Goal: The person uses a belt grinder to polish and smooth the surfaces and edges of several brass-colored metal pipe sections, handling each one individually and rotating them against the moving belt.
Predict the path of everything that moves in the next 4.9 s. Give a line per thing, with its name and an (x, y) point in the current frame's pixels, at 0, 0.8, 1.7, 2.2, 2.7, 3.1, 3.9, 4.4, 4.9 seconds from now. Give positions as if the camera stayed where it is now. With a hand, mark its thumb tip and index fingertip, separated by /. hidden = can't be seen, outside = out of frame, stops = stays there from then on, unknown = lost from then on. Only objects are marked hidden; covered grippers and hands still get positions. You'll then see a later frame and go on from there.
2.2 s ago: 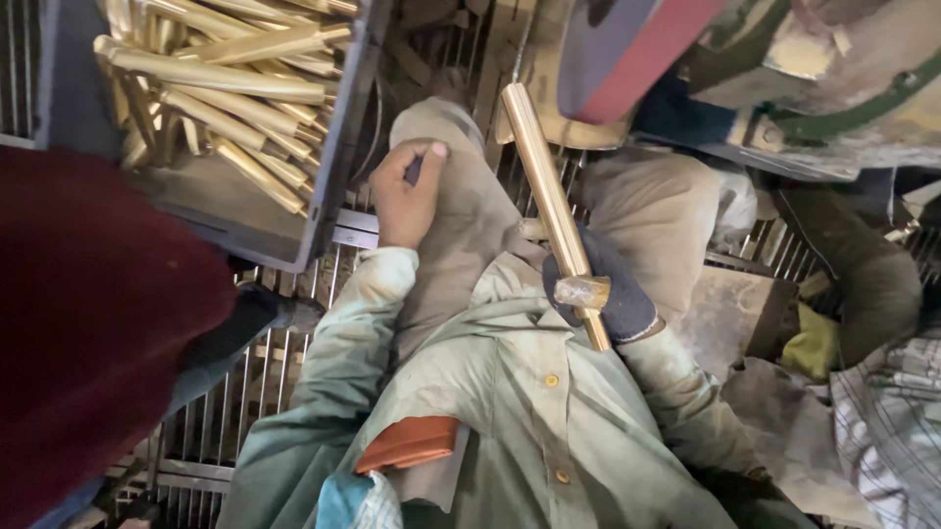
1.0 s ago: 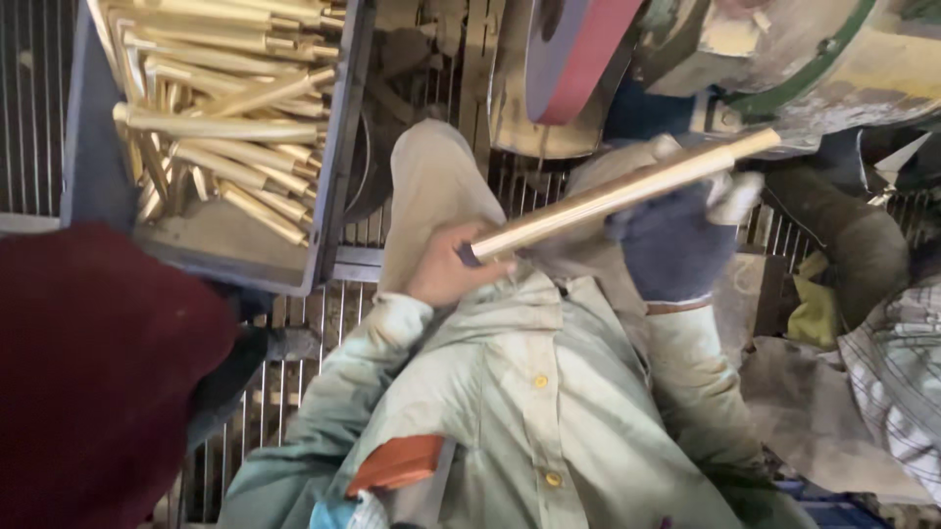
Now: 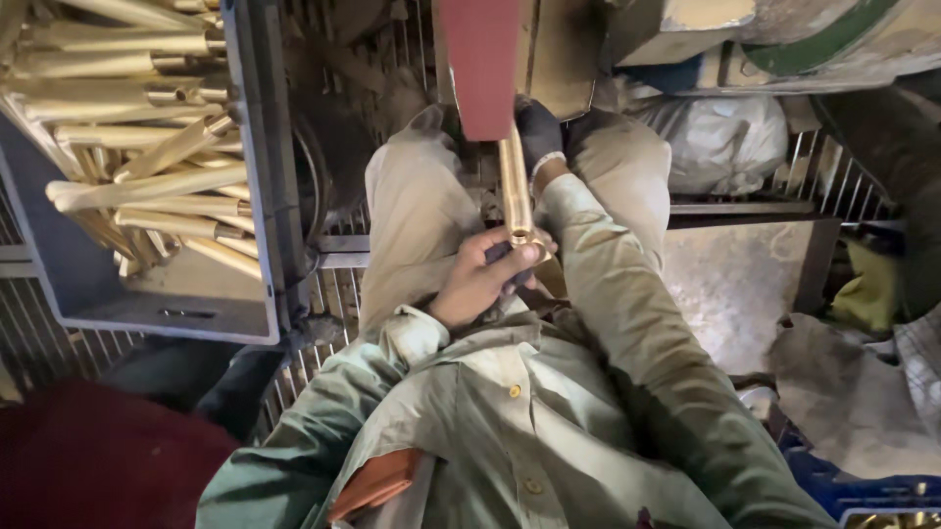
L-shaped brass pipe: (513, 169) (511, 151) (605, 176) (635, 159) (629, 174) (658, 201) (579, 238) (543, 225) (532, 203)
small dark cloth pad: (503, 259) (498, 253) (536, 314) (537, 310) (512, 309) (455, 241) (480, 192) (491, 169) (493, 173)
left hand: (533, 251)/(548, 248) (534, 253)/(547, 243) (557, 332)/(570, 312) (558, 322)/(575, 306) (538, 312)/(553, 292) (479, 241)/(483, 202) (482, 143)/(498, 124) (515, 170)/(522, 152) (514, 160)/(512, 161)
right hand: (501, 116)/(507, 101) (509, 78)/(506, 56) (667, 41)/(631, 67) (730, 40)/(666, 60) (676, 164)/(620, 119) (626, 217)/(637, 165) (621, 332)/(634, 290) (544, 304)/(533, 306) (534, 236)/(523, 260)

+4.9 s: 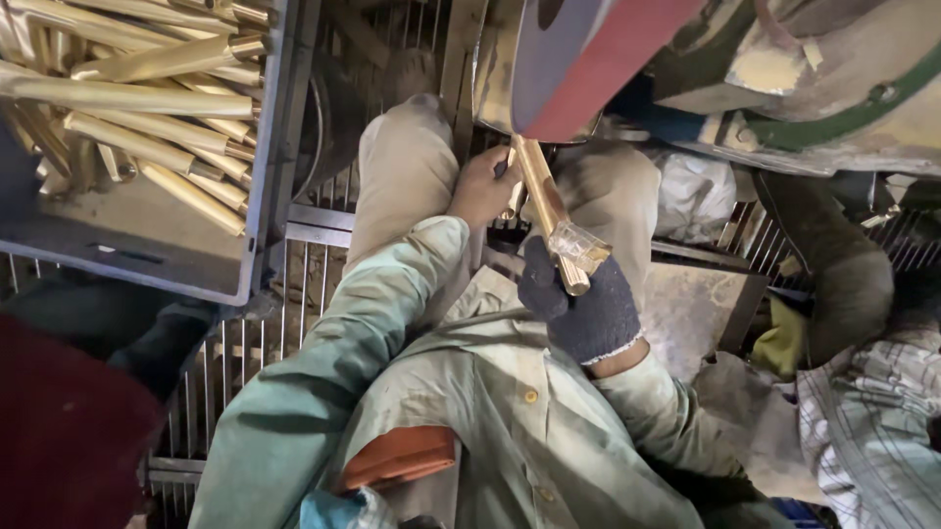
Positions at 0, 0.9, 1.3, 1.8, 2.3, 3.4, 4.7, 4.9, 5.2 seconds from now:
L-shaped brass pipe: (547, 206) (543, 199) (551, 218) (545, 182) (543, 202) (539, 189) (547, 250) (561, 251) (554, 246)
small dark cloth pad: (500, 169) (498, 166) (501, 166) (497, 160) (493, 162) hidden (493, 179) (496, 172) (492, 193)
left hand: (525, 160)/(520, 161) (519, 159)/(515, 148) (524, 167)/(521, 150) (517, 153)/(510, 142) (515, 157)/(506, 137) (503, 150)/(489, 122) (513, 186)/(509, 158) (516, 180)/(520, 159) (498, 156)/(511, 152)
right hand: (564, 237)/(548, 259) (558, 223)/(542, 242) (569, 263)/(558, 279) (562, 190)/(555, 216) (560, 233)/(548, 255) (552, 217)/(549, 262) (561, 327)/(540, 301) (585, 323)/(560, 318) (562, 325)/(555, 277)

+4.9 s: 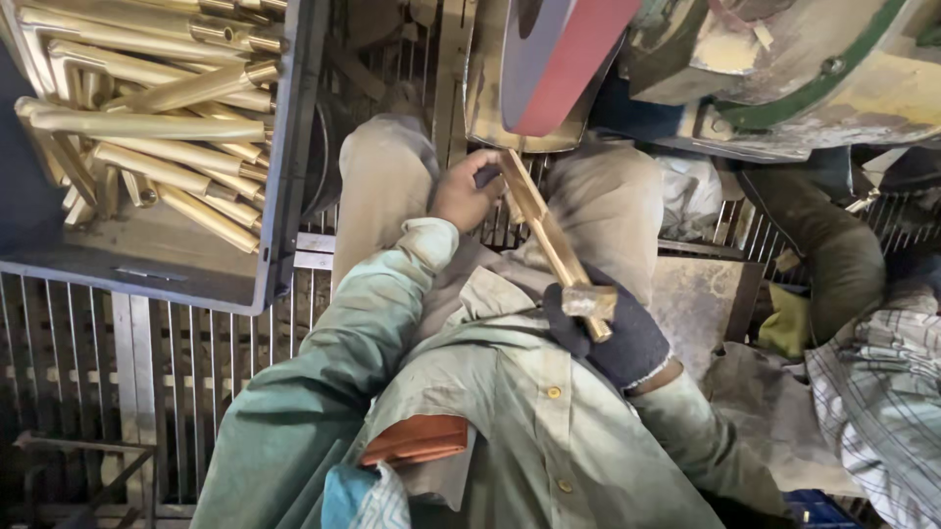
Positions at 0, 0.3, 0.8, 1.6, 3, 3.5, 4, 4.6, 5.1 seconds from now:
L-shaped brass pipe: (550, 238) (545, 238) (528, 207) (526, 214) (532, 192) (518, 192) (514, 192) (519, 202) (519, 193)
small dark cloth pad: (487, 175) (485, 196) (494, 184) (494, 193) (503, 172) (496, 185) (493, 187) (490, 184) (490, 176)
left hand: (506, 181)/(508, 162) (487, 161)/(500, 158) (490, 144)/(511, 149) (491, 155)/(510, 154) (497, 141)/(508, 137) (495, 142)/(511, 142) (493, 149)/(507, 145) (490, 150)/(505, 148) (487, 142)/(503, 144)
right hand: (572, 293)/(550, 294) (555, 306)/(546, 264) (528, 251)/(521, 231) (534, 253)/(522, 229) (487, 213)/(487, 197) (515, 215)/(520, 238) (501, 200)/(499, 201) (525, 228)/(531, 249) (514, 233)/(520, 251)

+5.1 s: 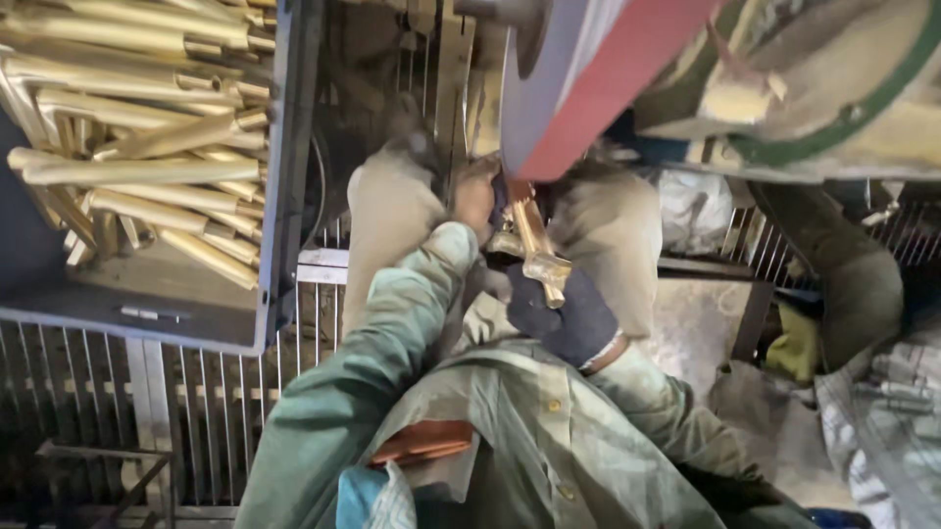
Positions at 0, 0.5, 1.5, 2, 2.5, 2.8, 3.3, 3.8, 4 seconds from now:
L-shaped brass pipe: (529, 225) (731, 320) (606, 290) (546, 225) (529, 209) (526, 209) (531, 223) (533, 223) (529, 214)
small dark cloth pad: (498, 197) (513, 312) (475, 259) (499, 192) (500, 189) (498, 196) (500, 197) (500, 191) (503, 189)
left hand: (494, 163)/(511, 164) (514, 275)/(538, 271) (484, 231)/(491, 232) (500, 154)/(516, 168) (495, 155)/(508, 164) (495, 160)/(507, 171) (498, 163)/(514, 170) (497, 153)/(510, 162) (496, 152)/(512, 165)
right hand: (525, 282)/(532, 298) (655, 315)/(658, 326) (600, 368)/(597, 349) (547, 302)/(544, 303) (520, 262)/(512, 270) (516, 244)/(508, 253) (521, 298)/(523, 301) (538, 293)/(570, 270) (528, 261)/(565, 244)

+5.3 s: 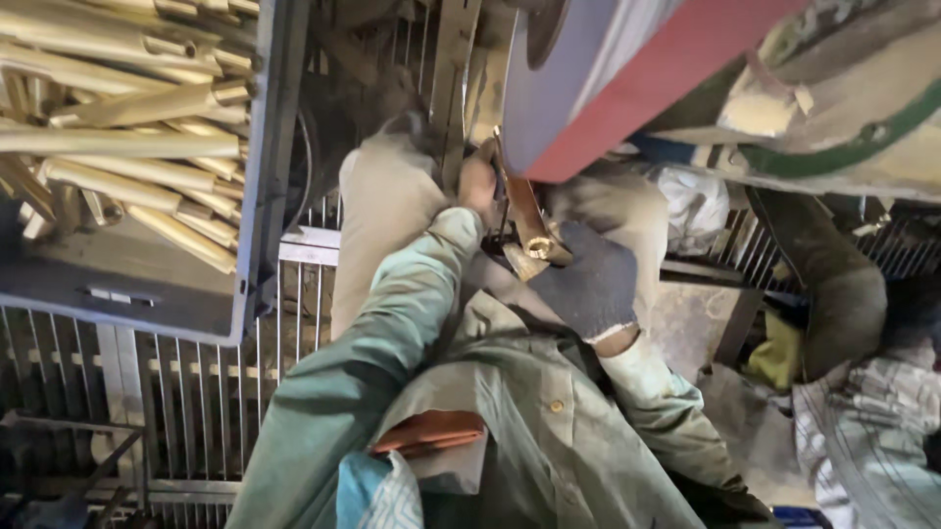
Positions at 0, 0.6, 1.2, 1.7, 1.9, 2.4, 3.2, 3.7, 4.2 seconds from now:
L-shaped brass pipe: (522, 198) (531, 200) (540, 218) (533, 199) (539, 203) (556, 195) (528, 205) stops
left hand: (490, 134)/(509, 140) (493, 140)/(510, 152) (492, 143)/(510, 159) (494, 142)/(512, 153) (497, 141)/(516, 154) (497, 126)/(513, 139) (505, 138)/(520, 149) stops
right hand: (512, 249)/(549, 235) (521, 253)/(557, 251) (536, 292)/(565, 282) (528, 252)/(547, 250) (532, 264)/(552, 267) (594, 266)/(550, 266) (514, 234)/(462, 222) (506, 245)/(462, 231) (498, 261)/(462, 252)

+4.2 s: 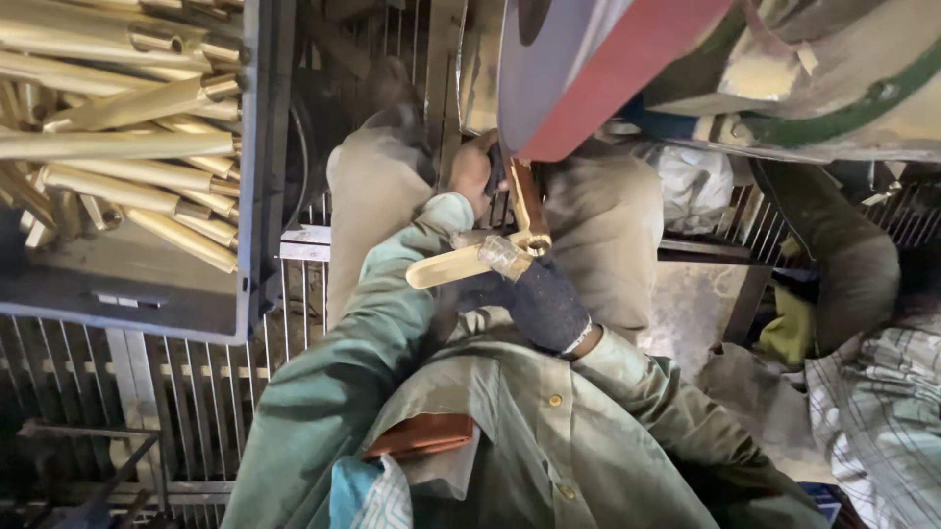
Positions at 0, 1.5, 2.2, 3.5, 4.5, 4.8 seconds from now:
L-shaped brass pipe: (523, 203) (527, 213) (523, 206) (546, 214) (609, 181) (604, 179)
small dark cloth pad: (496, 168) (493, 175) (494, 173) (478, 184) (481, 170) (484, 171)
left hand: (494, 133)/(511, 139) (493, 137)/(517, 148) (491, 134)/(509, 143) (447, 140)/(476, 151) (476, 126)/(484, 124) (478, 122)/(480, 117)
right hand: (493, 252)/(457, 245) (513, 296)/(500, 288) (517, 273)/(504, 267) (598, 325)/(587, 298) (678, 201)/(699, 172) (677, 216)/(680, 184)

